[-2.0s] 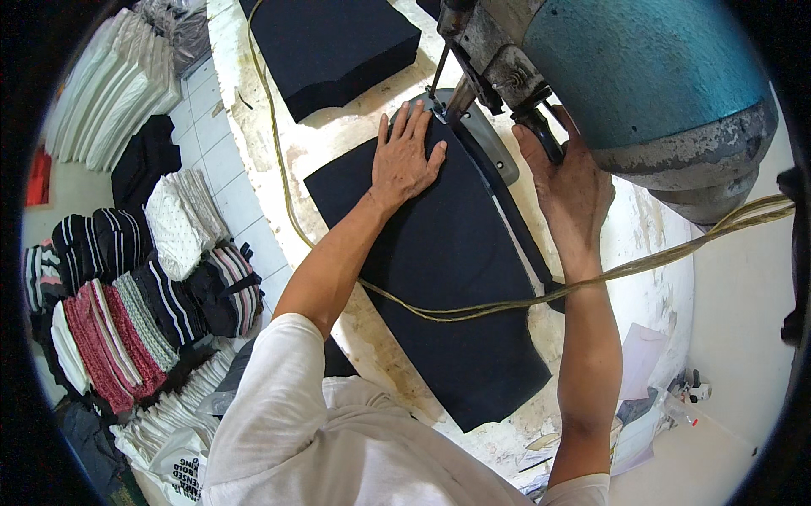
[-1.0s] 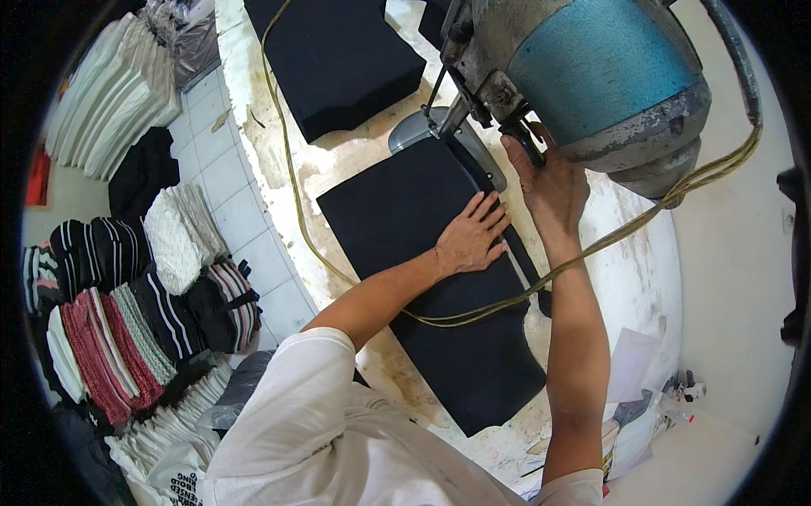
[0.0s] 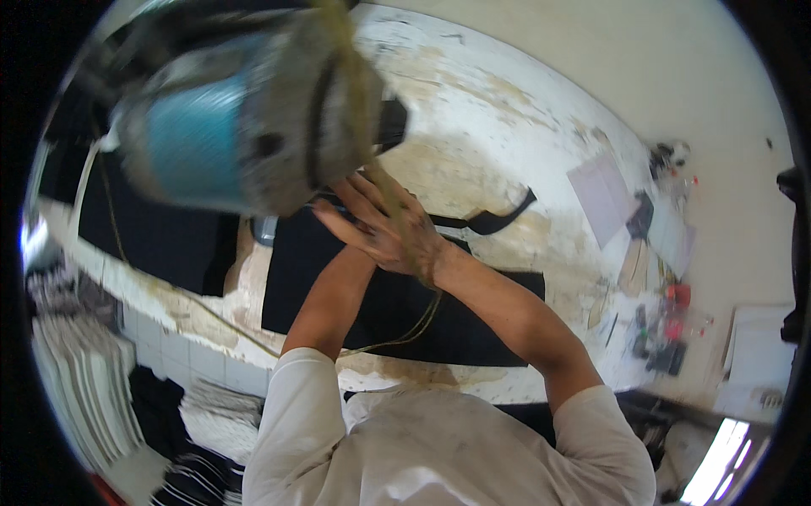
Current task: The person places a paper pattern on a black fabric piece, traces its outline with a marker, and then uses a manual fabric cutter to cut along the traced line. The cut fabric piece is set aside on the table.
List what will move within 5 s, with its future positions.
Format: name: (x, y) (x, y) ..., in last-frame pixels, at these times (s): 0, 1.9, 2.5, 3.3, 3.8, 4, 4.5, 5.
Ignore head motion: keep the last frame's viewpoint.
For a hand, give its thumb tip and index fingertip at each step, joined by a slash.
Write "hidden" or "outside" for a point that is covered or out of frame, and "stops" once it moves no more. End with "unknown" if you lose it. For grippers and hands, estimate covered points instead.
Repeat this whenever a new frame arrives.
long stack of black fabric panels: (399, 310) (399, 310) (399, 310) (399, 310) (399, 310) (399, 310) (417, 288) (423, 277)
black fabric offcut strip: (482, 223) (238, 492) outside hidden hidden hidden hidden hidden
left hand: (402, 220)/(405, 204) (270, 444)/(257, 440) (441, 492)/(451, 470) (504, 415)/(502, 395) (461, 378)/(466, 364) (484, 368)/(497, 355) (494, 347)/(499, 338) (496, 346)/(499, 329)
right hand: (363, 221)/(320, 207) (335, 401)/(321, 389) (449, 479)/(467, 446) (412, 485)/(412, 486) (535, 355)/(536, 353) (533, 345)/(533, 344) (508, 362)/(507, 357) (501, 348)/(499, 341)

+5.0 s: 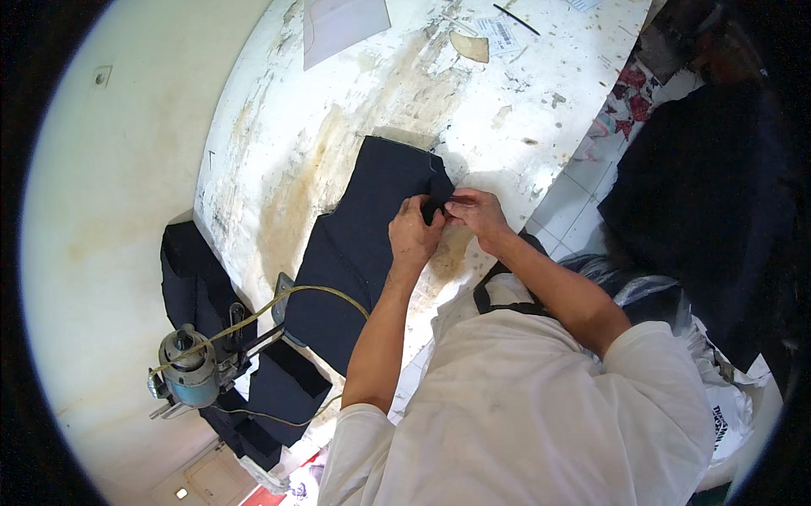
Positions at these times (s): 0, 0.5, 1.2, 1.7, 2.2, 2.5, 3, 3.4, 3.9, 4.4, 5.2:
left hand: (439, 211)/(422, 199) (424, 219)/(408, 212) (425, 218)/(411, 210) (424, 215)/(414, 212) (425, 216)/(413, 210) (425, 216)/(414, 212) (421, 214)/(416, 213) (423, 214)/(417, 212) (423, 214)/(416, 211) (423, 214)/(417, 212) (422, 212)/(411, 208)
right hand: (446, 204)/(446, 197) (428, 209)/(441, 196) (430, 208)/(444, 193) (434, 205)/(443, 193) (430, 204)/(444, 194) (436, 205)/(445, 194) (428, 206)/(445, 195) (430, 204)/(446, 194) (430, 205)/(446, 195) (431, 202)/(445, 194) (469, 198)/(475, 192)

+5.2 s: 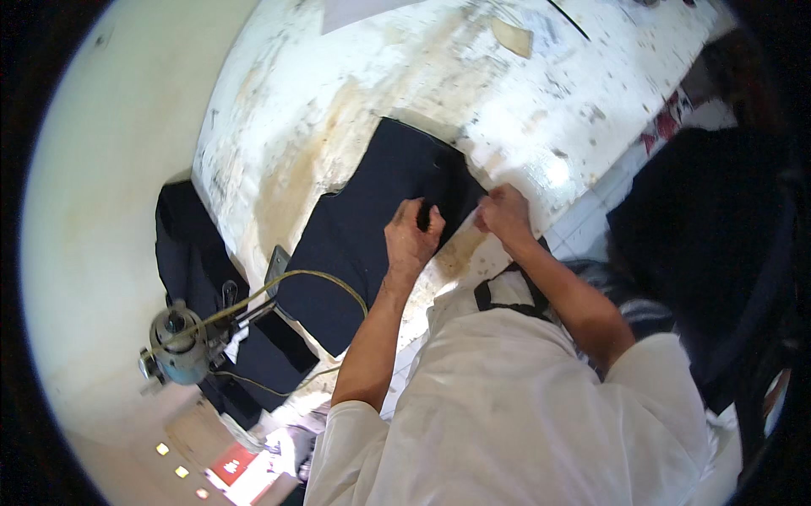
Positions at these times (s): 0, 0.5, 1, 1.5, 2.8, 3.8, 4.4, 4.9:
long stack of black fabric panels: (370, 231) (367, 239) (347, 272) (353, 253) (375, 238) stops
yellow power cord: (357, 297) (357, 297) (318, 335) (338, 384) (375, 365) stops
small curved beige paper pattern: (512, 38) (512, 38) (512, 38) (512, 38) (512, 38) (464, 182) stops
white chalk marker: hidden hidden hidden hidden outside (473, 155) (476, 157) (496, 137)
left hand: (434, 209)/(422, 201) (446, 220)/(430, 207) (327, 326)/(318, 326) (336, 384)/(334, 383) (490, 215)/(457, 194) (480, 217)/(469, 198) (483, 209)/(477, 195) (483, 213)/(479, 194)
right hand: (483, 197)/(491, 190) (443, 154)/(444, 161) (329, 254)/(315, 223) (332, 319)/(314, 305) (508, 17)/(503, 5) (472, 171)/(475, 165) (474, 174)/(487, 167) (488, 155)/(493, 153)

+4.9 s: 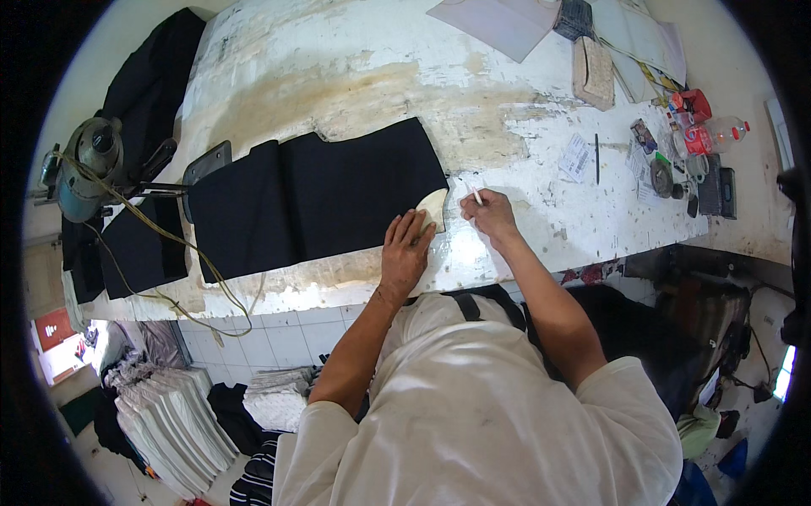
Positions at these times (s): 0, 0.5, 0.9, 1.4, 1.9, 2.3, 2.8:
white chalk marker: (476, 195) (459, 182) (458, 179) (474, 166) (428, 202) (416, 219) (416, 209)
left hand: (423, 243)/(432, 226) (421, 246)/(434, 225) (426, 242)/(433, 224) (442, 246)/(436, 224) (454, 243)/(439, 222) (452, 243)/(439, 221) (450, 233)/(436, 215)
right hand: (460, 203)/(464, 205) (444, 191)/(453, 192) (444, 190)/(451, 192) (467, 173)/(467, 170) (431, 198)/(424, 203) (422, 210)/(417, 214) (425, 194)/(420, 202)

